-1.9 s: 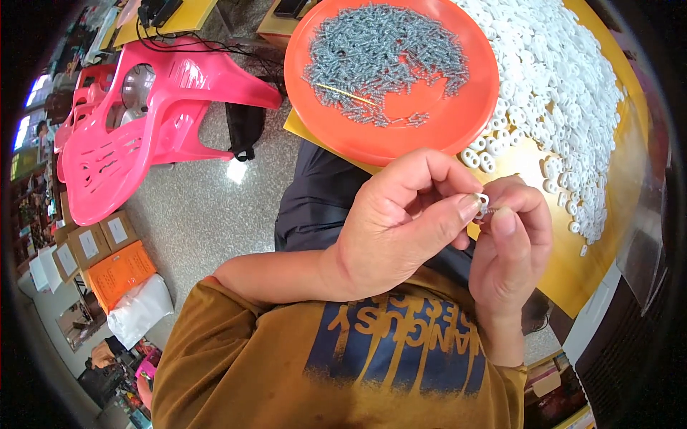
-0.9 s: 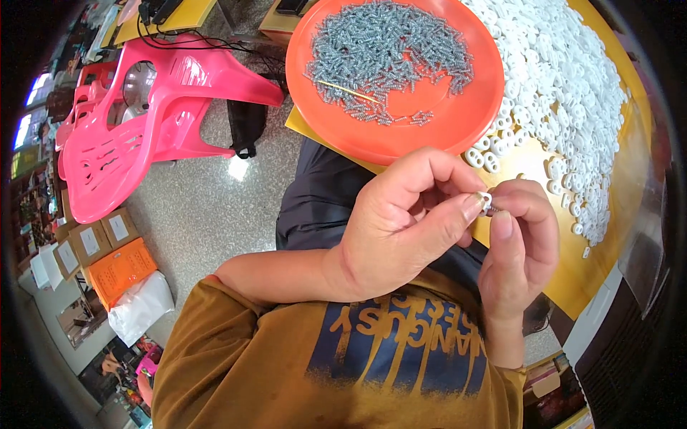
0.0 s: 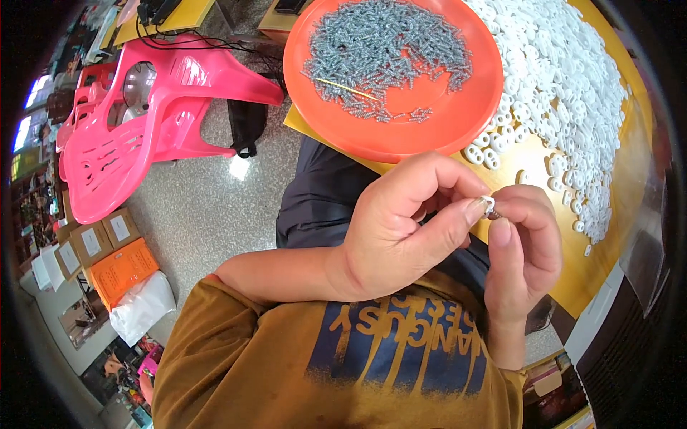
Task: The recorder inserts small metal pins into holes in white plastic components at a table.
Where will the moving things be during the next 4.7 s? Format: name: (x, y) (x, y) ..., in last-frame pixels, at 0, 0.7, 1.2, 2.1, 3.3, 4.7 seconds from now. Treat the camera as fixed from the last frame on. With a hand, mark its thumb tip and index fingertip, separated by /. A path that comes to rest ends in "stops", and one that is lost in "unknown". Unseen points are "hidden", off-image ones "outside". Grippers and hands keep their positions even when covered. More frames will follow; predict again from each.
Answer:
small white plastic insert: (487, 205) (493, 211) (489, 214) (472, 209) (501, 223) (493, 223)
small metal spring pin: (494, 214) (499, 218) (496, 220) (484, 212) (510, 229) (502, 227)
white oval two-hole plastic shell: (523, 177) (523, 177) (523, 177) (526, 180) (527, 232) (517, 230)
left hand: (475, 215)/(478, 194) (483, 218)/(487, 201) (481, 219)/(482, 203) (460, 209)/(462, 194) (489, 219)/(493, 201) (484, 219)/(495, 202)
right hand: (494, 221)/(499, 208) (501, 222)/(503, 212) (497, 226)/(503, 215) (538, 188)/(546, 174) (524, 239)/(523, 209) (525, 232)/(511, 198)

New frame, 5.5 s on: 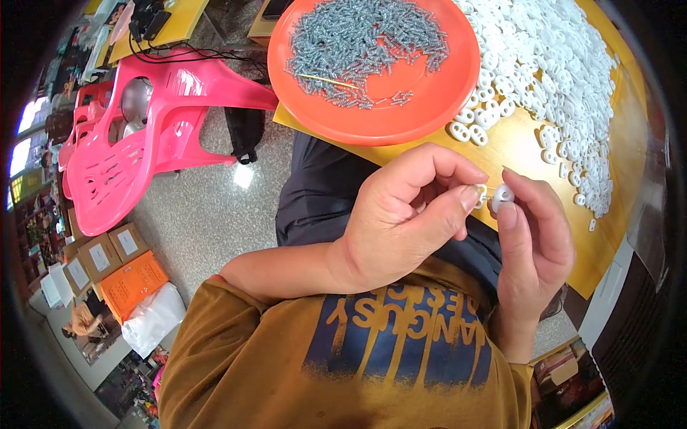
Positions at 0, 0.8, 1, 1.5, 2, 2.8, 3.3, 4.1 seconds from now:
small white plastic insert: (481, 196) (490, 204) (489, 202) (489, 211) (493, 221) (496, 229) (500, 232) (493, 225)
white oval two-hole plastic shell: (502, 197) (504, 198) (504, 198) (504, 207) (506, 215) (506, 222) (508, 226) (500, 224)
left hand: (469, 199)/(475, 179) (476, 214)/(485, 187) (476, 215)/(487, 182) (479, 226)/(497, 179) (476, 234)/(503, 186) (479, 242)/(497, 205) (484, 245)/(499, 210) (477, 239)/(485, 214)

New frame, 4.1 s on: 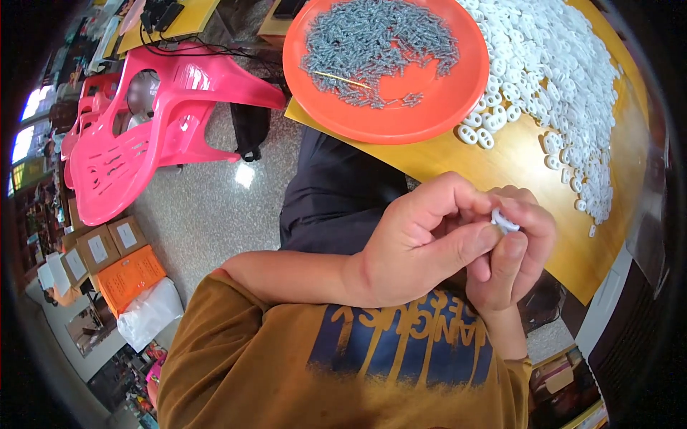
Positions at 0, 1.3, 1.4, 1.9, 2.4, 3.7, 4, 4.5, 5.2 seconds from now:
small white plastic insert: (499, 223) (507, 236) (506, 234) (502, 221) (505, 221) (514, 141) hidden hidden hidden
white oval two-hole plastic shell: (506, 222) (514, 235) (511, 231) (507, 221) (506, 218) (516, 140) hidden hidden hidden
left hand: (484, 237)/(492, 212) (487, 249)/(513, 214) (486, 245)/(510, 209) (484, 233)/(505, 197) (481, 236)/(504, 197) (508, 141)/(513, 128) unknown
right hand: (515, 251)/(505, 204) (531, 260)/(517, 215) (532, 254)/(515, 214) (526, 240)/(508, 199) (508, 241)/(519, 199) (560, 205)/(565, 180) (577, 187)/(577, 173) (593, 201)/(596, 187) (591, 201)/(595, 186)

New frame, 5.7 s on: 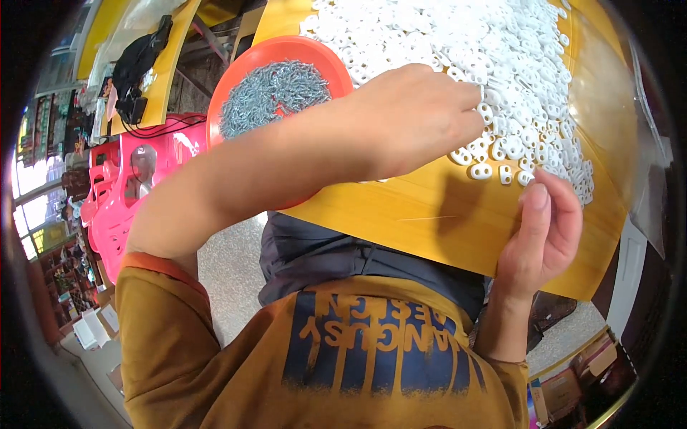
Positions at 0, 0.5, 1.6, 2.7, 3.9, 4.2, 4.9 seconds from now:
left hand: (450, 139)/(450, 127) (435, 218)/(444, 208) (353, 282)/(356, 276) (354, 280)/(356, 273) (277, 201)/(254, 180) (276, 196)/(255, 174) (255, 177)/(253, 153)
right hand: (537, 191)/(538, 171) (546, 183)/(546, 166) (313, 153)/(300, 134) (316, 151)/(304, 146) (278, 185)/(285, 158) (275, 180)/(281, 156) (279, 185)/(270, 169)

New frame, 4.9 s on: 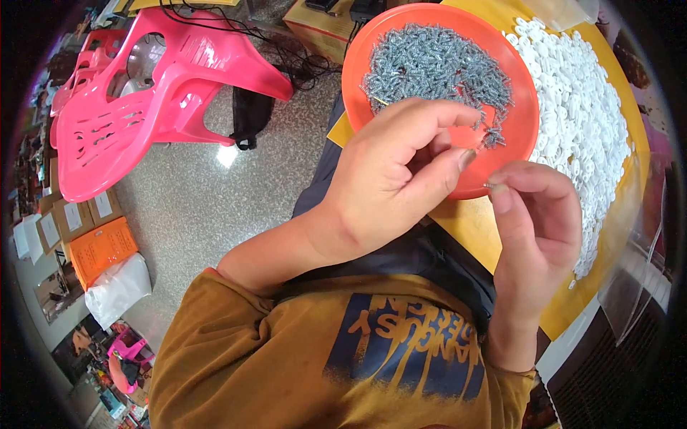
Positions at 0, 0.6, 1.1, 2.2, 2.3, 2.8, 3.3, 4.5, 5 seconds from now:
small white plastic insert: hidden hidden (528, 255) (525, 255) (524, 254) (527, 252) (523, 260) (522, 256) (510, 253)
small metal spring pin: (488, 186) (502, 224) (529, 249) (525, 254) (524, 256) (524, 254) (523, 258) (524, 262) (517, 260)
left hand: (458, 158)/(468, 132) (479, 224)/(492, 217) (521, 261)/(535, 236) (518, 259)/(527, 241) (516, 261)/(524, 243) (513, 258)/(527, 244) (510, 263)/(521, 251) (510, 263)/(524, 245) (497, 259)/(512, 239)
right hand: (501, 192)/(514, 177) (516, 233)/(519, 211) (541, 249)/(531, 246) (530, 261)/(530, 254) (526, 262)/(527, 258) (522, 260)/(528, 253) (519, 261)/(530, 255) (520, 270)/(523, 259) (564, 239)/(572, 230)

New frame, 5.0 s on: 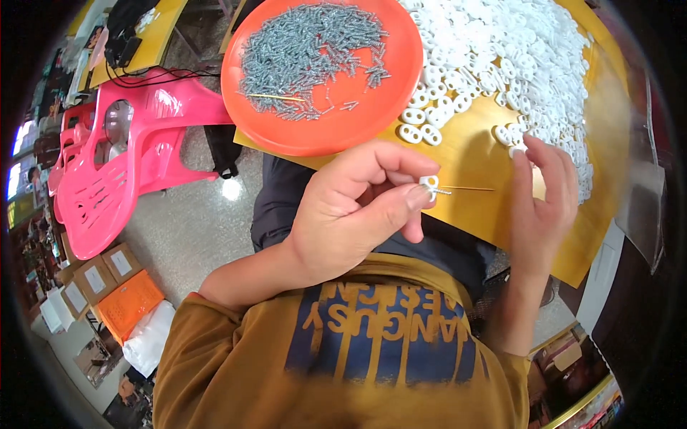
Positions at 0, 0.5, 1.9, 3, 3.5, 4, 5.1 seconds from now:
small white plastic insert: (429, 187) (434, 194) (443, 206) (445, 209) (446, 214) (437, 214) (441, 221)
small metal spring pin: (443, 192) (448, 200) (454, 212) hidden hidden hidden hidden
white oval two-hole plastic shell: (502, 135) (500, 132) (447, 222) (447, 212) (448, 214) (440, 214) (439, 213)
left hand: (413, 198)/(426, 170) (419, 202)/(430, 177) (433, 216)/(447, 186) (428, 224)/(451, 185) (431, 227)/(440, 195) (430, 222)/(427, 199) (418, 229)/(426, 189)
right hand: (528, 155)/(533, 142) (513, 142)/(515, 128) (487, 218)/(470, 193) (479, 209)/(474, 188) (471, 224)/(466, 188) (460, 224)/(462, 193) (470, 216)/(469, 191)

